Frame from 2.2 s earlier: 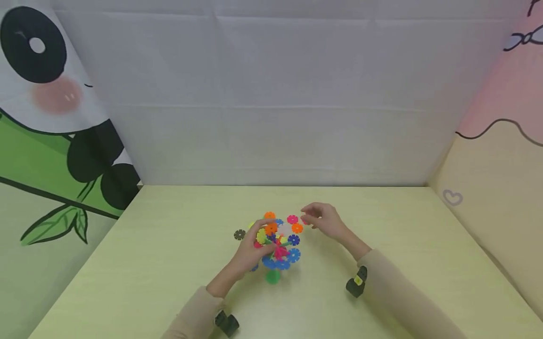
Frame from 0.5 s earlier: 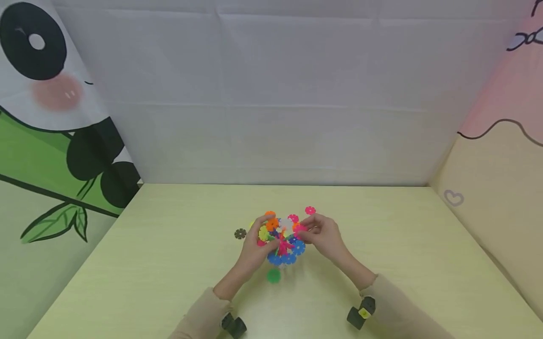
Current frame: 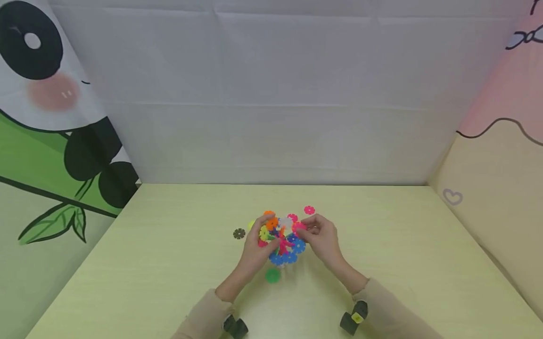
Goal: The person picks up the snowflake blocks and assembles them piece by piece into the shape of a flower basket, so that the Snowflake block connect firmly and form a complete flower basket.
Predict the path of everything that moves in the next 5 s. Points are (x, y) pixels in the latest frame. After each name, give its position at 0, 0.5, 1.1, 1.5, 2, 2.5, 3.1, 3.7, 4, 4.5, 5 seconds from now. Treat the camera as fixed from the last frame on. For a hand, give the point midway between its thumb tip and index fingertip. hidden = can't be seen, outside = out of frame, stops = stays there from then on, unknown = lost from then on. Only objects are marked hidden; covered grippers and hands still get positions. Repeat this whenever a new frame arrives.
left hand: (271, 226) (278, 229) (274, 227) (272, 226) (270, 226) (274, 226) (271, 223) (274, 228) (273, 232) stops
right hand: (291, 227) (288, 227) (287, 225) (286, 224) (284, 225) (291, 223) (290, 237) (289, 247) (291, 244) (290, 242) (289, 238)

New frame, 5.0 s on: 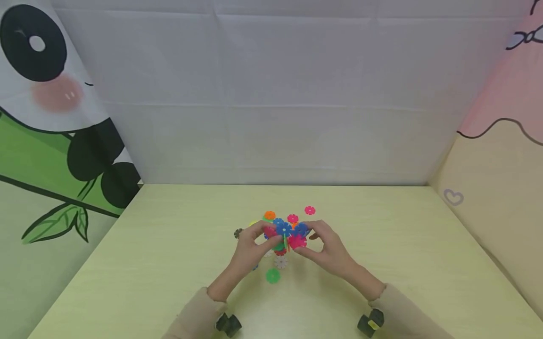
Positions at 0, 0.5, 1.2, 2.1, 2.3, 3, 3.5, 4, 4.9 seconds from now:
multicolored snowflake block basket assembly: (286, 235) (292, 241) (289, 247) (274, 243) (275, 243) (280, 243) (278, 245) (277, 245) (270, 229)
pink snowflake block: (310, 210) (310, 210) (310, 210) (310, 210) (311, 211) (292, 209) (286, 219) (287, 223) (291, 216)
left hand: (273, 235) (286, 236) (285, 239) (267, 233) (269, 232) (269, 224) (270, 227) (268, 226) (260, 216)
right hand: (289, 238) (291, 229) (293, 236) (301, 208) (303, 211) (284, 208) (278, 218) (278, 222) (283, 213)

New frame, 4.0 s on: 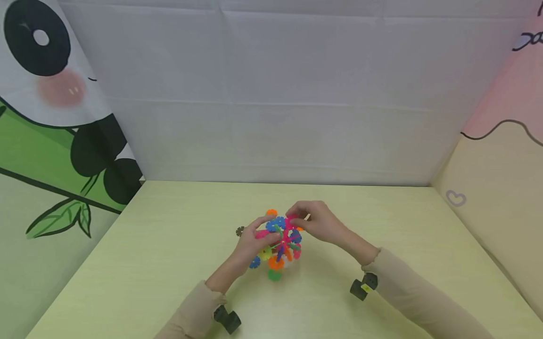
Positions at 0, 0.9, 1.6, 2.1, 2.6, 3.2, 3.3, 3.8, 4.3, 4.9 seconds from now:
multicolored snowflake block basket assembly: (279, 243) (273, 227) (276, 233) (275, 234) (260, 230) (265, 226) (266, 226) (272, 223) (275, 222) (279, 221)
pink snowflake block: (289, 222) (293, 215) (293, 220) (292, 219) (275, 214) (278, 207) (280, 206) (287, 205) stops
dark blue snowflake block: (297, 237) (297, 237) (297, 237) (297, 237) (297, 237) (300, 232) (301, 221) (298, 215) stops
left hand: (270, 224) (263, 214) (271, 221) (269, 220) (251, 216) (253, 209) (255, 209) (261, 208) stops
right hand: (281, 221) (285, 211) (284, 218) (282, 216) (287, 234) (292, 229) (292, 221) (290, 213) stops

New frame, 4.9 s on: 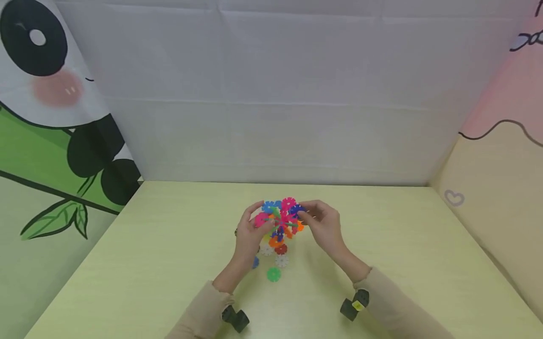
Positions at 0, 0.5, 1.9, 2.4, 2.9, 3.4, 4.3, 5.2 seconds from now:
multicolored snowflake block basket assembly: (277, 222) (280, 243) (267, 242) (270, 239) (279, 237) (279, 238) (277, 235) (275, 233)
pink snowflake block: (288, 204) (280, 224) (264, 223) (269, 221) (274, 219) stops
dark blue snowflake block: (297, 212) (290, 223) (276, 221) (280, 219) (287, 216) (288, 216) (284, 215) (282, 212)
orange snowflake block: (300, 227) hidden (299, 226) (309, 224) (305, 220) (301, 221) (298, 218) (294, 216)
left hand: (262, 210) (275, 227) (259, 225) (262, 223) (269, 220) stops
right hand: (290, 210) (285, 220) (289, 226) (300, 222) (297, 217) (294, 219) (290, 216) (286, 214)

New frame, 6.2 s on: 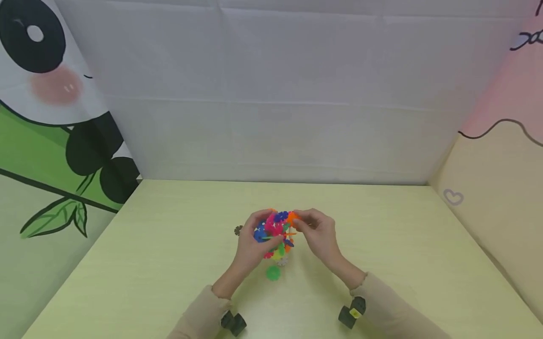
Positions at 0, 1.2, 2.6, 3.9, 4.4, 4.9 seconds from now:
multicolored snowflake block basket assembly: (275, 235) (274, 238) (265, 231) (280, 240) stops
pink snowflake block: (271, 220) (264, 227) (251, 220) hidden hidden hidden
dark blue snowflake block: (282, 217) (271, 219) (258, 213) (276, 223) (274, 221) (271, 220)
orange snowflake block: (292, 218) (284, 217) (270, 210) (288, 220) (287, 216) (284, 214)
left hand: (270, 223) (264, 223) (251, 217) (275, 227) (274, 229) (271, 227)

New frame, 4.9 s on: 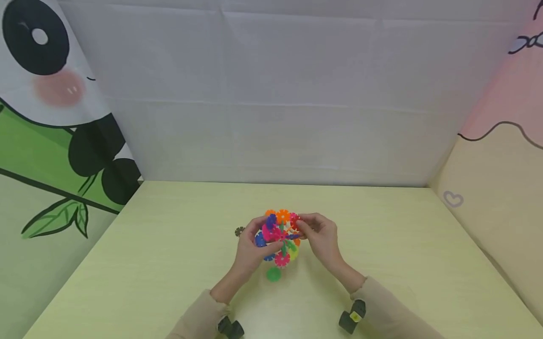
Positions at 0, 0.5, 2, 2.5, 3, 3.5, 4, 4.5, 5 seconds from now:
multicolored snowflake block basket assembly: (278, 238) (280, 240) (256, 229) (253, 228) (271, 234) (276, 238) (275, 238) (272, 237) (241, 224)
orange snowflake block: (283, 216) (287, 217) (245, 215) (241, 215) (259, 220) (268, 223) (268, 224) (263, 222) (231, 209)
dark red snowflake block: (295, 223) (296, 226) (256, 209) (253, 207) (272, 214) (281, 218) (280, 217) (276, 217) (243, 204)
white snowflake block: (282, 263) (282, 263) (282, 263) (285, 260) (294, 221) (294, 224) (293, 222) (288, 222) (256, 209)
left hand: (270, 228) (272, 229) (241, 218) (237, 216) (254, 223) (262, 225) (269, 227) (262, 228) (232, 215)
right hand: (289, 220) (288, 222) (278, 250) (280, 258) (288, 221) (287, 220) (286, 219) (281, 221) (266, 267)

